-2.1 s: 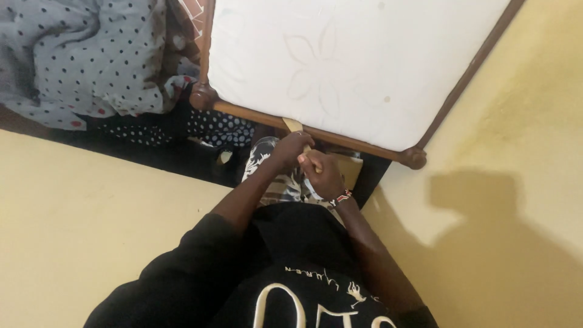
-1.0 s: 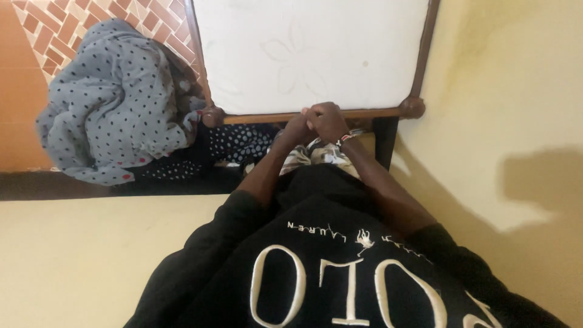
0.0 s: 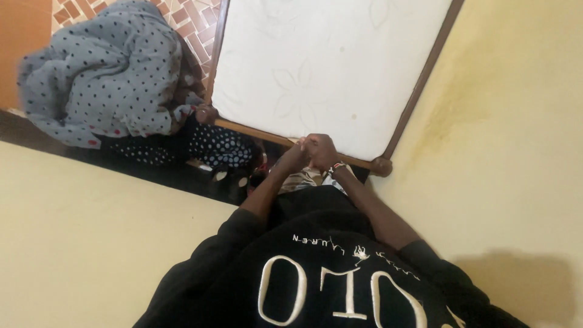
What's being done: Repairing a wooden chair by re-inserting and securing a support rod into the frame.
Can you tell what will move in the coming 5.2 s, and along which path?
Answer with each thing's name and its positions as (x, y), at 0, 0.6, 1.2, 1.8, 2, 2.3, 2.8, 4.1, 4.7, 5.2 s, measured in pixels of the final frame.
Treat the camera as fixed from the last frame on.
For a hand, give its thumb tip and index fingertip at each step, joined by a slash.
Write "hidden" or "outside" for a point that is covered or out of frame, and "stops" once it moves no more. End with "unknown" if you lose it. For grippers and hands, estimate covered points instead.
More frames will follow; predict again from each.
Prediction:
light wooden spatula: (302, 141) (311, 144) (308, 143) (305, 143) (302, 139) (302, 141) (303, 143) (320, 149) (333, 153) (351, 134)
left hand: (311, 156)/(314, 149) (320, 152)/(317, 146) (316, 150)/(313, 150) (312, 159)/(310, 152) (307, 163)/(305, 155) (301, 148)/(299, 145) (288, 139)/(282, 141) (284, 146)/(275, 150) (280, 144)/(272, 147) (262, 126)/(258, 131)
right hand: (301, 138)/(303, 150) (308, 130)/(310, 144) (296, 134)/(299, 145) (305, 133)/(306, 143) (303, 133)/(303, 143) (307, 136)/(308, 143) (307, 133)/(307, 141) (324, 131)/(325, 139) (348, 160)/(348, 158) (369, 153)/(364, 142)

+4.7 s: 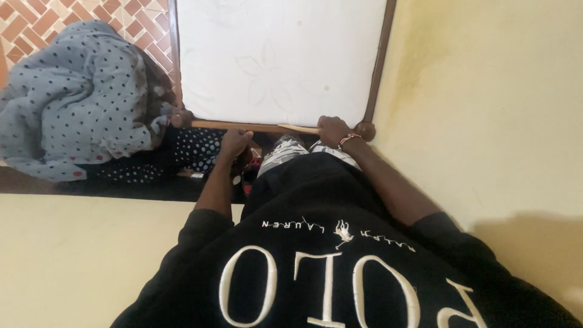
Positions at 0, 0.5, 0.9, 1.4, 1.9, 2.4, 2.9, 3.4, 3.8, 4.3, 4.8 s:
light wooden spatula: (305, 129) (315, 105) (296, 116) (279, 127) (274, 125) (268, 127) (263, 127) (258, 124) (267, 127) (274, 125) (283, 125)
left hand: (252, 134)/(246, 140) (229, 120)/(228, 127) (258, 110)/(251, 112) (286, 139)/(282, 119) (289, 138)/(283, 129) (278, 136)/(276, 127) (271, 139)/(265, 132) (256, 135)/(250, 142) (257, 137)/(251, 144) (253, 135)/(245, 141) (255, 126)/(247, 134)
right hand: (321, 133)/(322, 131) (338, 119)/(331, 110) (315, 131)/(313, 120) (293, 144)/(293, 132) (288, 136)/(287, 128) (277, 135)/(275, 127) (278, 139)/(269, 133) (273, 139)/(269, 136) (277, 138)/(279, 139) (284, 142)/(284, 141) (290, 141)/(292, 137)

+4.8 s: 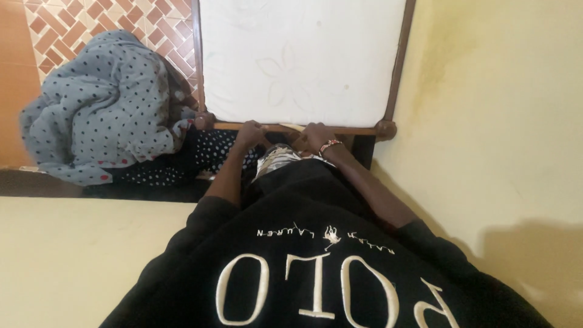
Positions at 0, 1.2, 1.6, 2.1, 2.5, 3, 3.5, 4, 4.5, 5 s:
light wooden spatula: (296, 128) (301, 128) (311, 133) (310, 139) (309, 137) (305, 137) (304, 139) (311, 137) (312, 137) (319, 145)
left hand: (268, 128)/(260, 137) (271, 135)/(267, 143) (272, 135)/(267, 139) (276, 133)/(263, 128) (279, 134)/(265, 129) (278, 132)/(263, 125) (254, 118)/(260, 127) (261, 120)/(262, 130) (264, 123)/(262, 133) (269, 134)/(260, 137)
right hand: (303, 145)/(305, 141) (311, 133)/(315, 137) (333, 146)/(323, 139) (328, 146)/(321, 140) (327, 147)/(321, 142) (321, 146)/(314, 144) (321, 144)/(312, 140) (324, 140)/(321, 137) (323, 147)/(324, 146) (329, 153)/(330, 153)

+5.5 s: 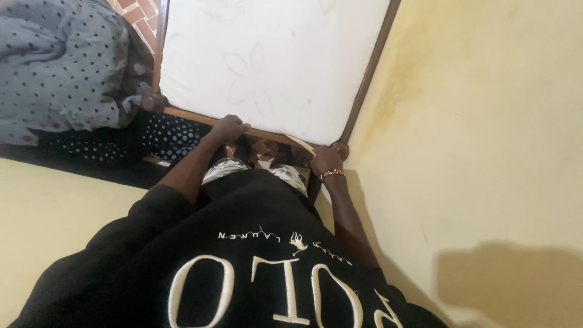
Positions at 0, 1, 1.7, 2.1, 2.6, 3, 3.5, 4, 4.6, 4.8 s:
light wooden spatula: (303, 144) (312, 143) (319, 141) (306, 137) (300, 137) (293, 130) (279, 122) (269, 124) (258, 114) (263, 111)
left hand: (249, 127)/(240, 128) (245, 130)/(237, 136) (249, 117)/(238, 117) (247, 126)/(239, 131) (225, 113)/(217, 122) (227, 112)/(218, 112) (242, 116)/(234, 110) (240, 125)/(236, 115) (248, 139)/(260, 121) (261, 132)/(267, 120)
right hand: (316, 156)/(312, 154) (320, 154)/(323, 154) (328, 150)/(331, 150) (318, 149)/(318, 146) (292, 149)/(299, 150) (286, 148)/(292, 148) (251, 136)/(267, 139) (253, 137)/(258, 137) (250, 128)/(254, 130) (252, 127)/(261, 128)

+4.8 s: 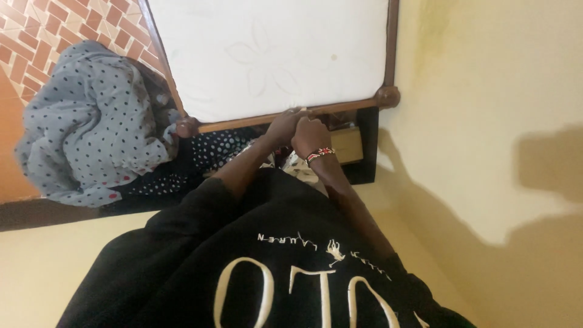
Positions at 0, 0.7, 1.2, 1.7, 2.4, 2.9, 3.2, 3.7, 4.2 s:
light wooden spatula: (302, 110) (289, 130) (287, 136) (275, 139) (262, 147) (251, 146) (252, 146) (248, 146) (237, 139)
left hand: (307, 132)/(308, 117) (306, 146)/(305, 141) (303, 149)/(303, 141) (290, 152)/(292, 142) (284, 156)/(281, 146) (271, 155)/(271, 145) (268, 156)/(267, 145) (267, 158)/(264, 147) (263, 144)/(259, 141)
right hand: (298, 132)/(306, 128) (287, 147)/(294, 134) (291, 151)/(295, 142) (282, 156)/(283, 145) (275, 158)/(270, 149) (266, 160)/(260, 147) (265, 159)/(259, 144) (260, 160)/(256, 147) (230, 144)/(248, 156)

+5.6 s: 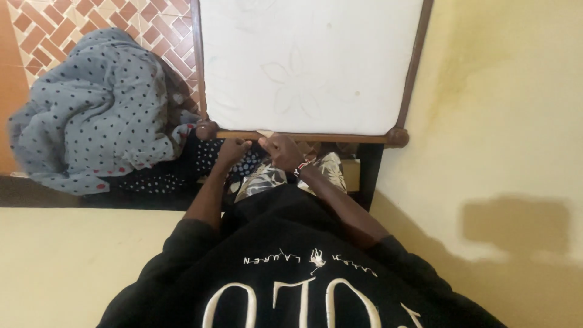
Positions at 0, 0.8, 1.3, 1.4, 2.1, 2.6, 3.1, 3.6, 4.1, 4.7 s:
light wooden spatula: (268, 135) (283, 141) (289, 140) (290, 139) (299, 143) (308, 138) (321, 137) (320, 137) (321, 138) (318, 142)
left hand: (252, 142)/(246, 149) (266, 141)/(261, 147) (266, 138)/(261, 147) (267, 140)/(260, 149) (267, 130)/(261, 135) (267, 127)/(262, 131) (267, 126)/(266, 132) (275, 125)/(272, 130) (259, 136)/(258, 140) (284, 135)/(281, 141)
right hand: (262, 139)/(275, 154) (275, 147)/(288, 160) (291, 149)/(297, 159) (292, 144)/(299, 156) (300, 149)/(307, 160) (314, 136)/(320, 152) (334, 134)/(333, 136) (336, 138)/(330, 137) (339, 144)/(332, 138) (334, 152)/(333, 151)

